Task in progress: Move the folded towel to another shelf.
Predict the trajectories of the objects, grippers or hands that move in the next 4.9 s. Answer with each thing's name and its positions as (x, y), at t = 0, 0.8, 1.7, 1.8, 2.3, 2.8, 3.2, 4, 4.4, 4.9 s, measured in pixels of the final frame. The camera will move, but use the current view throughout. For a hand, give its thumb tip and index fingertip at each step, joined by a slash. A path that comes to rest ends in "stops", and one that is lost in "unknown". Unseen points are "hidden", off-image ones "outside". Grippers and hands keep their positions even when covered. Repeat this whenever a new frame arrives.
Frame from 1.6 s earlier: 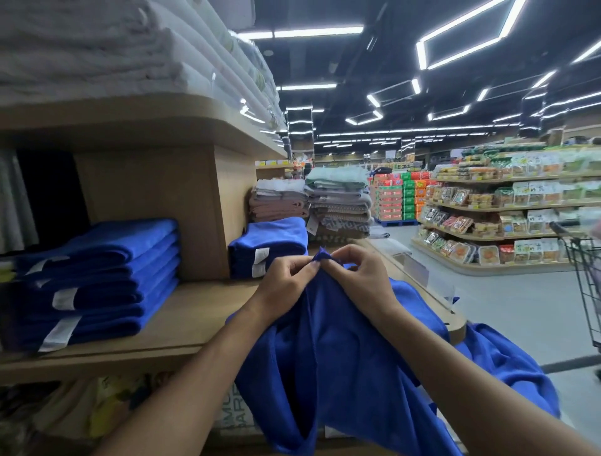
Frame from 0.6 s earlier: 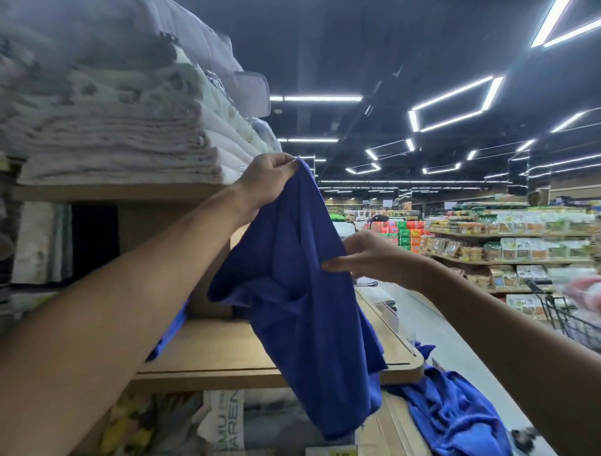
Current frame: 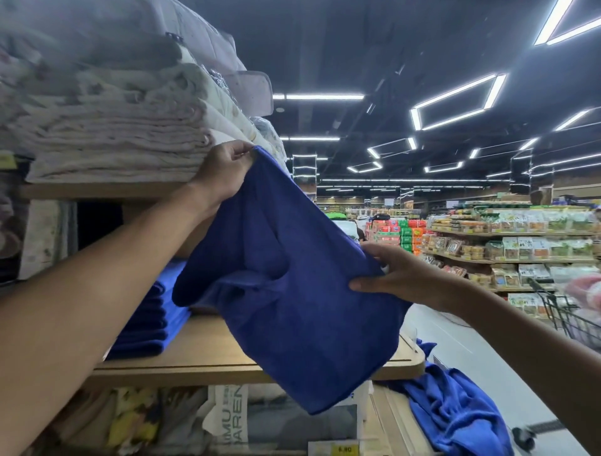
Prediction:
blue towel: (296, 291) (280, 346) (279, 358) (280, 357) (280, 325) (294, 360) (296, 367) (296, 334) (292, 333) (290, 360)
left hand: (259, 148)/(266, 156) (198, 215)/(208, 222) (181, 235)/(190, 239) (192, 243)/(194, 248) (173, 227)/(186, 228) (226, 280)/(225, 288) (226, 301)/(225, 308) (228, 260)/(228, 260) (210, 267)/(215, 271) (179, 373)/(198, 370)
right hand: (350, 280)/(342, 268) (397, 282)/(389, 278) (381, 259)/(378, 273) (378, 259)/(377, 277) (386, 234)/(376, 250) (354, 299)/(354, 308) (348, 308)/(354, 322) (353, 273)/(356, 273) (372, 277)/(373, 278) (392, 375)/(393, 373)

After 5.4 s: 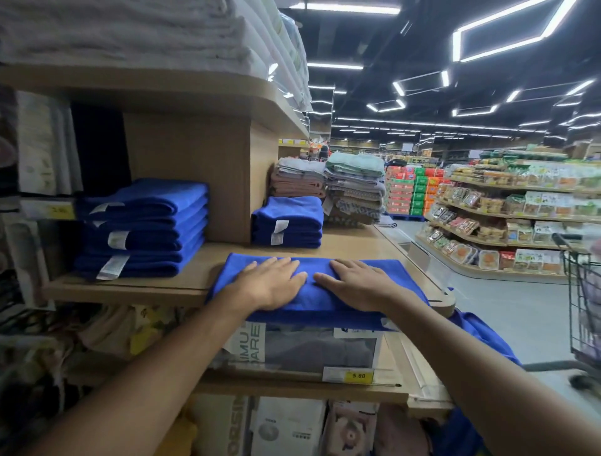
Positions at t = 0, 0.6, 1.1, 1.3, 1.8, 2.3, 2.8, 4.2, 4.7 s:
blue towel: (315, 287) (322, 277) (323, 277) (324, 276) (324, 277) (325, 275) (291, 268) (277, 245) (305, 162)
left hand: (303, 272)/(297, 259) (326, 279)/(314, 258) (325, 279)/(313, 258) (324, 280)/(312, 258) (324, 280)/(312, 258) (325, 280)/(313, 259) (230, 225)/(240, 231) (254, 240)/(238, 232) (290, 129)/(287, 131)
right hand: (315, 274)/(330, 265) (388, 269)/(400, 271) (386, 262)/(391, 271) (387, 268)/(392, 278) (373, 268)/(373, 263) (382, 266)/(387, 266) (279, 192)/(292, 194) (296, 228)/(301, 213) (326, 181)/(324, 172)

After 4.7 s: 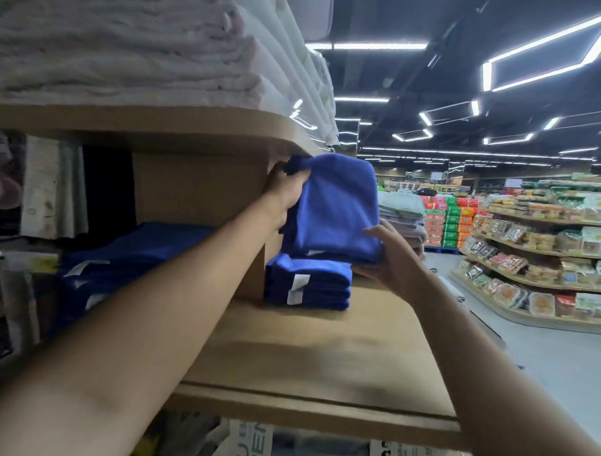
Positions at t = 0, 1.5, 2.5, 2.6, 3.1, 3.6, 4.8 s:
blue towel: (332, 209) (324, 258) (312, 255) stops
blue towel: hidden hidden outside outside outside (463, 431) (369, 412)
left hand: (314, 169)/(310, 171) (317, 246)/(319, 246) (424, 383)/(406, 351) (424, 383)/(406, 351) (428, 386)/(414, 366) (369, 287)/(379, 297) (298, 390)/(291, 381)
right hand: (358, 234)/(355, 221) (336, 273)/(336, 260) outside (547, 444)/outside (556, 288)/(541, 292) (434, 229)/(424, 201) (369, 341)/(373, 334)

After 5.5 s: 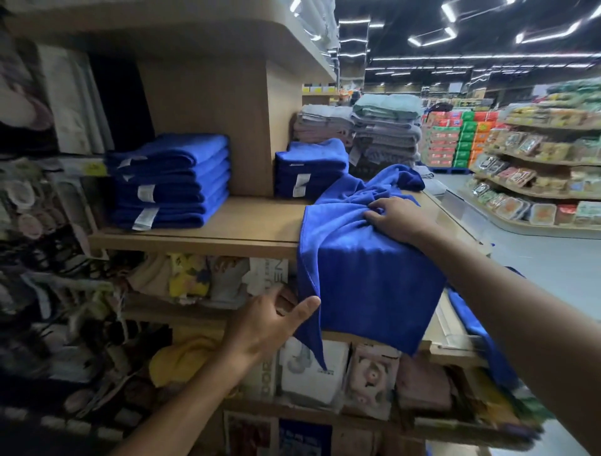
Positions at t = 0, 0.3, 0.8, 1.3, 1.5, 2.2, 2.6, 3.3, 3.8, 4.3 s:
blue towel: (366, 254) (370, 249) (383, 249) (368, 240) (368, 236) (365, 257) (362, 256) (361, 260) (361, 261) (367, 240)
left hand: (315, 299)/(301, 299) (330, 295)/(328, 306) (327, 194)/(358, 208) (328, 196)/(318, 201) (331, 202)/(333, 207) (329, 192)/(312, 207) (337, 190)/(335, 187) (364, 182)/(375, 190) (372, 181)/(372, 202) (373, 135)/(385, 144)
right hand: (365, 212)/(366, 215) (367, 212)/(370, 208) (370, 200)/(365, 207) (385, 209)/(389, 216) (388, 204)/(396, 217) (385, 205)/(397, 214) (379, 205)/(376, 214) (371, 191)/(372, 195) (372, 189)/(381, 194) (388, 156)/(395, 162)

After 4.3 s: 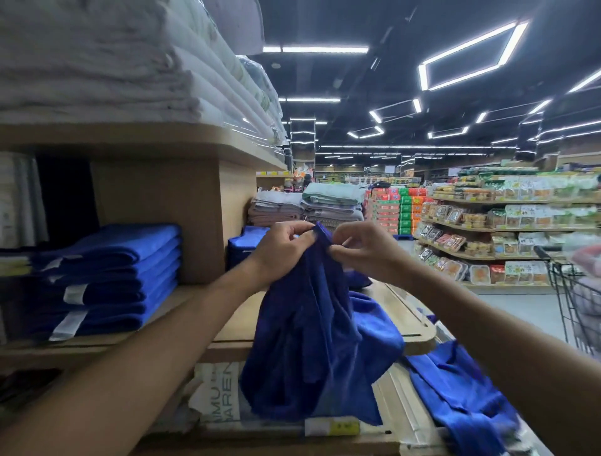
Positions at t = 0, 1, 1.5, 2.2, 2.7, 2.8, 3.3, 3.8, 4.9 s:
blue towel: (317, 334) (297, 238) (270, 248) (291, 358) (291, 316) (289, 306) (287, 308) (276, 325) (290, 311)
left hand: (315, 231)/(326, 238) (258, 49)/(267, 72) (173, 87)/(190, 97) (157, 201)/(172, 209) (202, 217)/(207, 219) (205, 209)/(208, 211) (208, 221)/(209, 225) (154, 287)/(165, 281) (271, 307)/(262, 286)
right hand: (330, 249)/(336, 256) (374, 255)/(395, 261) (426, 176)/(413, 187) (391, 220)/(383, 213) (364, 227)/(368, 225) (360, 222)/(364, 219) (353, 228)/(357, 230) (389, 292)/(383, 287) (314, 295)/(329, 287)

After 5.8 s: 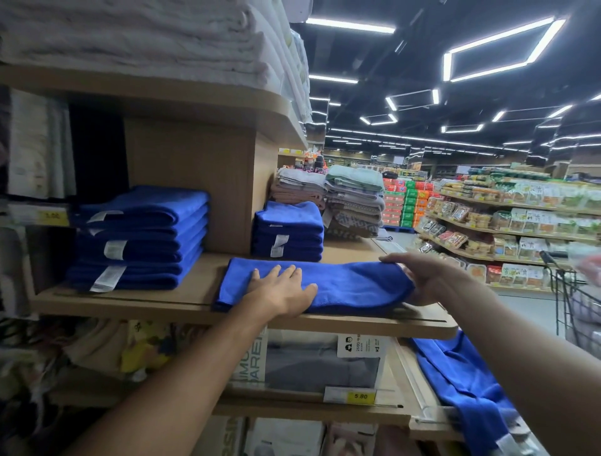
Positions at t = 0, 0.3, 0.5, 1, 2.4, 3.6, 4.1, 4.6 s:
blue towel: (319, 285) (319, 276) (306, 274) (268, 284) (273, 278) (294, 180) (293, 209) (291, 220)
left hand: (310, 283)/(295, 267) (311, 284)/(299, 270) (309, 283)/(305, 287) (218, 240)/(231, 247) (248, 263)/(248, 253) (302, 271)/(307, 264) stops
right hand: (376, 262)/(376, 273) (343, 209)/(344, 213) (301, 206)/(304, 207) (227, 257)/(229, 249) (276, 251)/(285, 271) (308, 186)/(302, 192) (276, 192)/(279, 186) (268, 215)/(271, 212)

